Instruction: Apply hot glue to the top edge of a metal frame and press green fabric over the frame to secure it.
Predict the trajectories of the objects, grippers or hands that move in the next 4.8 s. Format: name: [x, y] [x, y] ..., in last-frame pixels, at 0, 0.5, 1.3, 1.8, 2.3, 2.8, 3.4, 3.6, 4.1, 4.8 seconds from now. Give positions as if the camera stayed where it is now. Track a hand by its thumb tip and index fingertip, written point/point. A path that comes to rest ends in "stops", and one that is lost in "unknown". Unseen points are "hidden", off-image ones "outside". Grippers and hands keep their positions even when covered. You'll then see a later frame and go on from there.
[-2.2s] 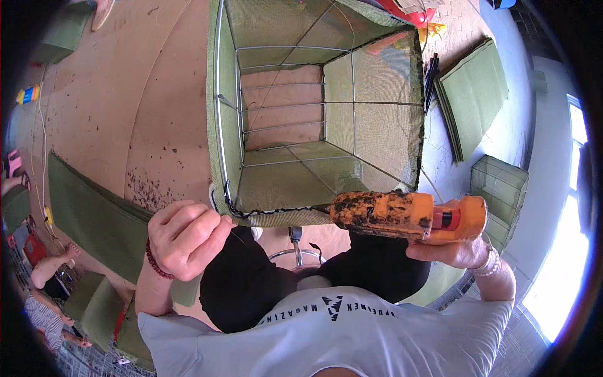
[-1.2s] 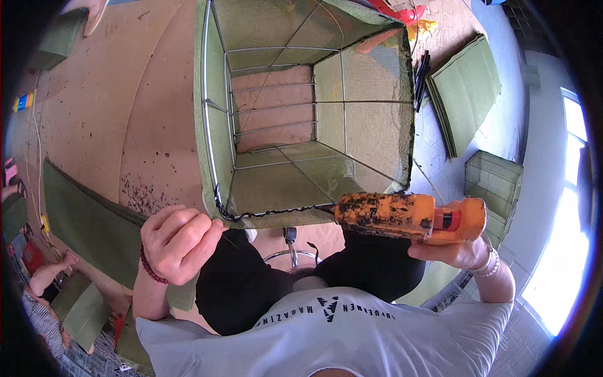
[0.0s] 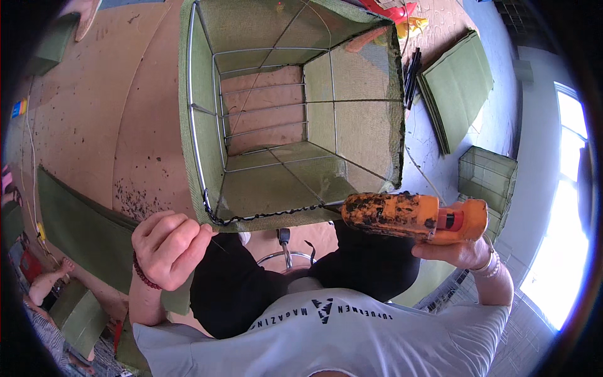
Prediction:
orange hot glue gun: [413, 217] [416, 214] [424, 218] [423, 218] [430, 216] [433, 216] [438, 219] [440, 219] [442, 220] [435, 221]
left hand: [205, 235]/[203, 228] [208, 236]/[207, 227] [276, 231]/[275, 222] [276, 233]/[284, 228] [287, 244]/[280, 230] [288, 243]/[282, 229] [290, 243]/[282, 229] [293, 244]/[282, 230] [286, 241]/[282, 230] [282, 240]/[280, 230]
right hand: [414, 253]/[414, 233] [417, 251]/[420, 236] [422, 255]/[426, 237] [422, 255]/[425, 238] [429, 254]/[432, 240] [428, 255]/[432, 234] [435, 256]/[436, 232] [436, 255]/[438, 234] [436, 258]/[441, 234] [431, 258]/[436, 234]

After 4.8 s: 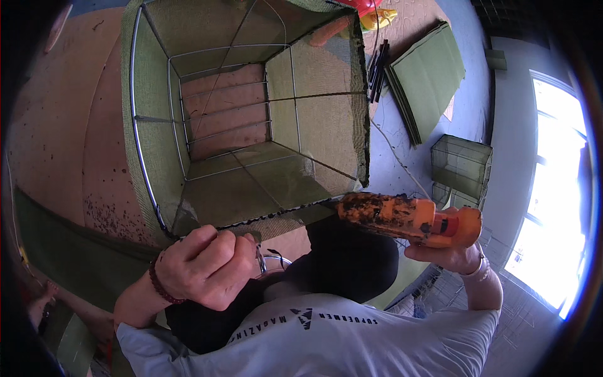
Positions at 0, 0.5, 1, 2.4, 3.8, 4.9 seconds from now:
orange hot glue gun: [409, 218] [416, 217] [409, 215] [422, 224] [424, 241] [426, 230]
left hand: [245, 252]/[240, 241] [244, 253]/[242, 241] [243, 251]/[239, 242] [242, 250]/[243, 247] [247, 247]/[250, 250] [249, 250]/[253, 247]
right hand: [408, 256]/[412, 231] [411, 257]/[415, 231] [404, 257]/[407, 232] [420, 255]/[426, 235] [423, 263]/[428, 241] [424, 271]/[433, 226]

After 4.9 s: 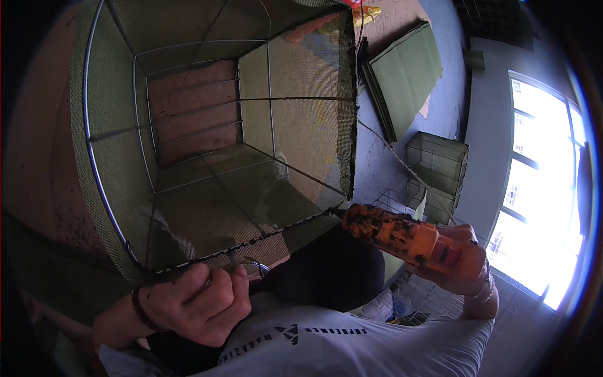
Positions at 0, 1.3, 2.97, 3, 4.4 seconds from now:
orange hot glue gun: [413, 240] [415, 240] hidden hidden outside
wire box frame covered in green fabric: [210, 123] [212, 124] [206, 115] [217, 114] [226, 117]
left hand: [228, 275]/[231, 272] [236, 274]/[230, 271] [102, 232]/[125, 195] [106, 227]/[129, 191] [229, 214]/[227, 216]
right hand: [410, 280]/[421, 238] [410, 273]/[419, 237] [344, 126]/[309, 108] [336, 131]/[307, 111] [278, 197]/[286, 184]

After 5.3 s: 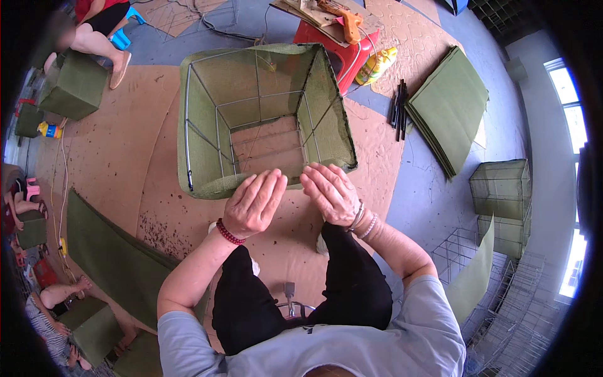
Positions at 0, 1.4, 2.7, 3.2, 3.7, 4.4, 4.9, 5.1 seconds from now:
wire box frame covered in green fabric: [266, 124] [270, 130] [278, 118] [273, 117] [277, 116] [285, 116] stops
left hand: [277, 193]/[283, 178] [294, 190]/[280, 189] [244, 191]/[240, 187] [253, 206]/[255, 200] [261, 201]/[264, 193] [267, 193]/[259, 196] [276, 190]/[267, 192] [274, 188]/[271, 185]
right hand: [315, 195]/[304, 176] [319, 188]/[312, 183] [283, 181]/[285, 169] [289, 219]/[268, 203] [283, 208]/[274, 195] [287, 189]/[282, 174] [323, 168]/[321, 163] [322, 165]/[320, 162]

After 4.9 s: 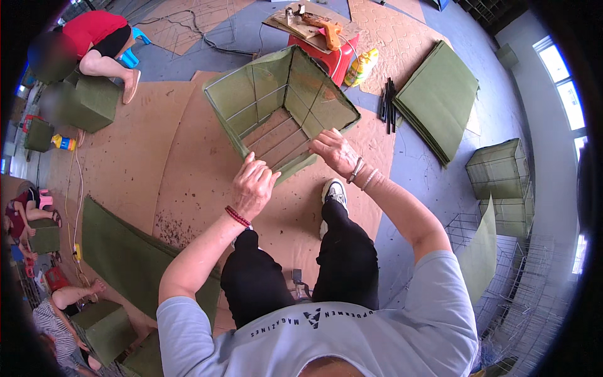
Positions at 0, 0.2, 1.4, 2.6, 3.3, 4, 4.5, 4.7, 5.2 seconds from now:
left hand: [277, 174]/[269, 175] [275, 171]/[273, 169] [292, 155]/[282, 160] [292, 155]/[282, 161] [285, 160]/[274, 165] unknown
right hand: [316, 154]/[313, 150] [314, 152]/[313, 149] [305, 147]/[312, 142] [326, 141]/[323, 136] [312, 149]/[315, 144] [319, 141]/[327, 140] [301, 154]/[306, 151] [302, 155]/[307, 152] [296, 162]/[300, 158]

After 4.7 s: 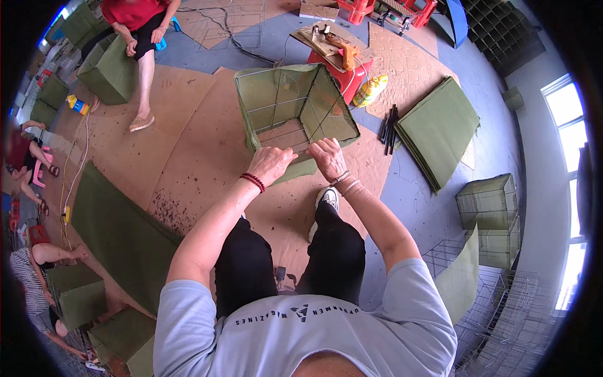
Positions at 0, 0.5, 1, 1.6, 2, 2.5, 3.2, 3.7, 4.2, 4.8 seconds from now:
wire box frame covered in green fabric: [294, 116] [296, 119] [296, 118] [295, 119] [297, 119] [297, 118] [289, 117] [281, 118] stops
left hand: [295, 156]/[284, 159] [271, 167]/[273, 158] [263, 167]/[265, 154] [275, 172]/[268, 167] [275, 166]/[265, 165] [279, 160]/[272, 163] [278, 155]/[268, 159] [301, 162]/[292, 168] [304, 159]/[299, 163] [298, 165]/[296, 146]
right hand: [307, 155]/[312, 153] [301, 160]/[305, 157] [301, 160]/[307, 158] [297, 161]/[306, 159] [296, 158]/[303, 156] [293, 157]/[300, 154] [310, 146]/[310, 144] [307, 146]/[310, 141] [333, 112]/[356, 101] [332, 124]/[340, 122]

